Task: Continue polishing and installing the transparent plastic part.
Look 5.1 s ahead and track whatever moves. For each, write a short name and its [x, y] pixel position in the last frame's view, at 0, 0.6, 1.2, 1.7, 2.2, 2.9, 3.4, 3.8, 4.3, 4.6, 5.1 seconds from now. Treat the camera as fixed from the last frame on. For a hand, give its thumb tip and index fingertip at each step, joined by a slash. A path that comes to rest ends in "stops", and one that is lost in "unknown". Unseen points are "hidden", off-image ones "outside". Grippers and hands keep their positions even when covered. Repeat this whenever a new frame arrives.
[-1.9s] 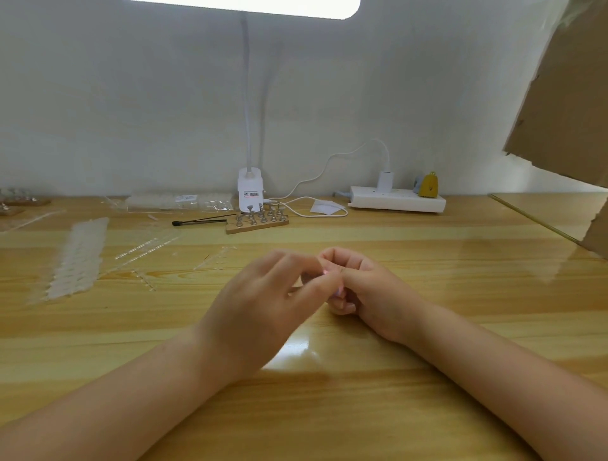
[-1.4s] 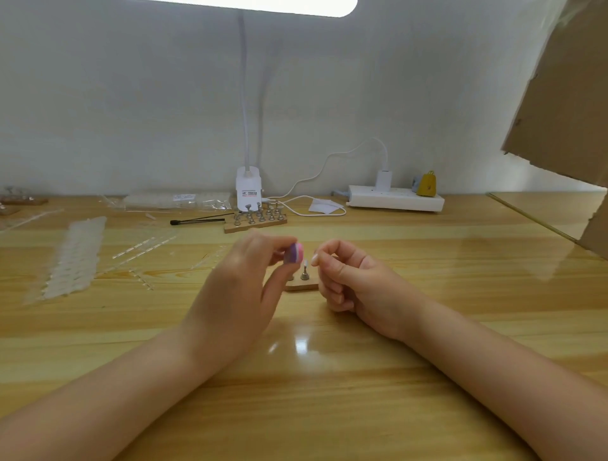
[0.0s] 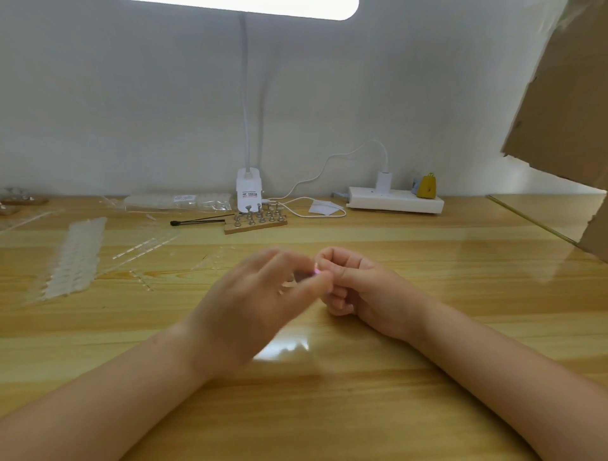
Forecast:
purple and pink nail buffer: [308, 275] [309, 269] [311, 278] [329, 292] [302, 266] [316, 282] [277, 257] [286, 273] [285, 267] [290, 269] [290, 269]
transparent plastic nail tip: hidden [317, 257] [316, 259] [315, 260] [314, 261] [315, 260] [315, 264] [316, 263] [309, 268] stops
left hand: [305, 284]/[322, 273] [312, 276]/[308, 255] [308, 281]/[306, 267] [315, 284]/[317, 283] [302, 269]/[302, 256] [306, 279]/[309, 271] [277, 258]/[272, 254] [286, 282]/[286, 270] [287, 275]/[290, 259] stops
right hand: [317, 265]/[319, 275] [321, 261]/[320, 265] [318, 261]/[317, 268] [313, 265]/[318, 273] [317, 261]/[316, 270] [318, 263]/[319, 272] [316, 263]/[316, 274] [312, 267]/[325, 265] [309, 273]/[305, 271] [312, 269]/[307, 275] [311, 274]/[300, 272]

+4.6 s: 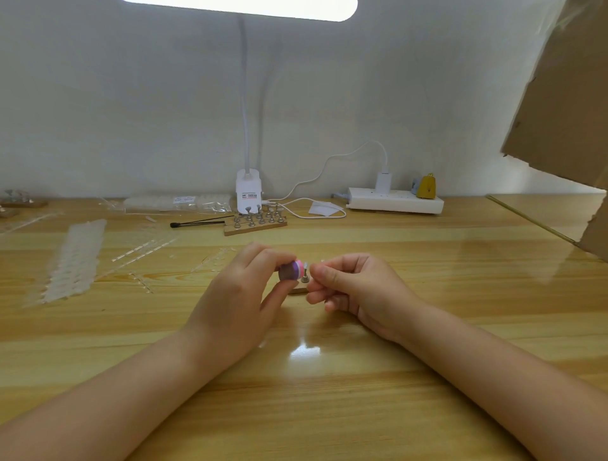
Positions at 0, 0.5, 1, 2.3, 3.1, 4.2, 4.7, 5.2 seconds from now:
purple and pink nail buffer: [291, 271] [290, 271] [314, 283] [300, 270] [303, 261] [287, 268] [308, 267] [297, 267]
left hand: [292, 279]/[294, 260] [292, 278]/[294, 262] [308, 282]/[311, 265] [287, 274]/[300, 258] [301, 265]/[308, 245] [279, 274]/[289, 253] [303, 271]/[311, 249] [297, 270]/[301, 251]

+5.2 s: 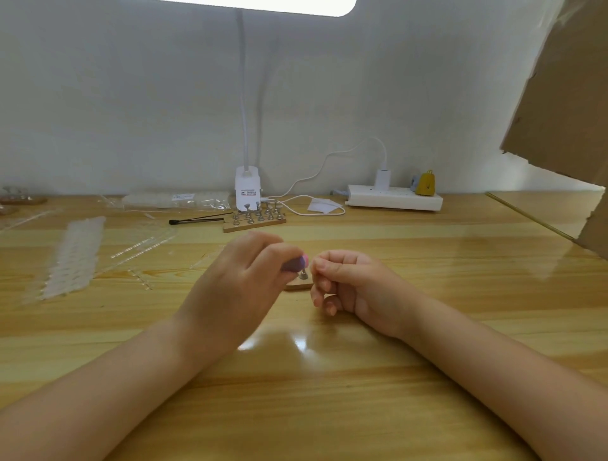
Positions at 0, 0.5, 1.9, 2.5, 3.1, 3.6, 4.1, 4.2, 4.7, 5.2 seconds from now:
purple and pink nail buffer: [295, 263] [299, 269] [306, 272] [290, 311] [290, 311] [289, 307] [294, 267] [290, 262] [290, 262] [305, 270]
left hand: [296, 266]/[300, 248] [295, 270]/[303, 255] [308, 276]/[309, 256] [300, 274]/[301, 261] [310, 277]/[311, 266] [315, 294]/[304, 269] [292, 273]/[299, 255] [293, 268]/[295, 249] [293, 263]/[295, 242] [301, 273]/[304, 257]

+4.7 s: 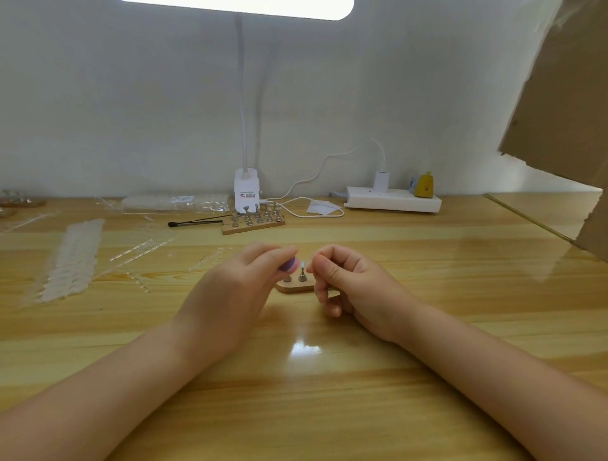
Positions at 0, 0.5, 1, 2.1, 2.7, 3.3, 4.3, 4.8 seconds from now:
purple and pink nail buffer: [289, 264] [303, 273] [287, 275] [291, 308] stops
transparent plastic nail tip: [310, 267] [311, 265] [313, 262] [295, 273] hidden hidden [300, 274] hidden
small brass nail tip holder: hidden hidden hidden hidden [357, 266] [352, 253] [305, 277] hidden
left hand: [292, 265]/[294, 244] [299, 275]/[303, 259] [293, 276]/[292, 270] [296, 276]/[293, 265] [292, 285]/[293, 279] [292, 280]/[292, 275] [303, 280]/[302, 271] [309, 280]/[307, 267]
right hand: [310, 262]/[308, 274] [312, 262]/[311, 273] [317, 257]/[312, 267] [299, 268]/[287, 286] [359, 272]/[364, 254] [346, 251]/[348, 251] [305, 282]/[305, 277] [308, 282]/[308, 282]

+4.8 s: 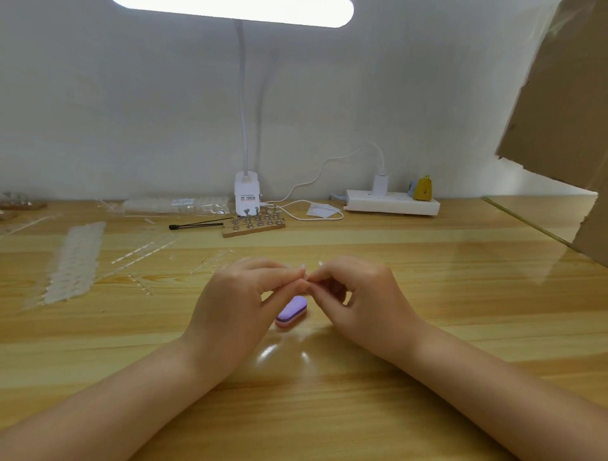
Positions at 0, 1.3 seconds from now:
left hand: [310, 283]/[308, 270] [288, 281]/[300, 268]
right hand: [308, 285]/[308, 285] [353, 280]/[358, 263]

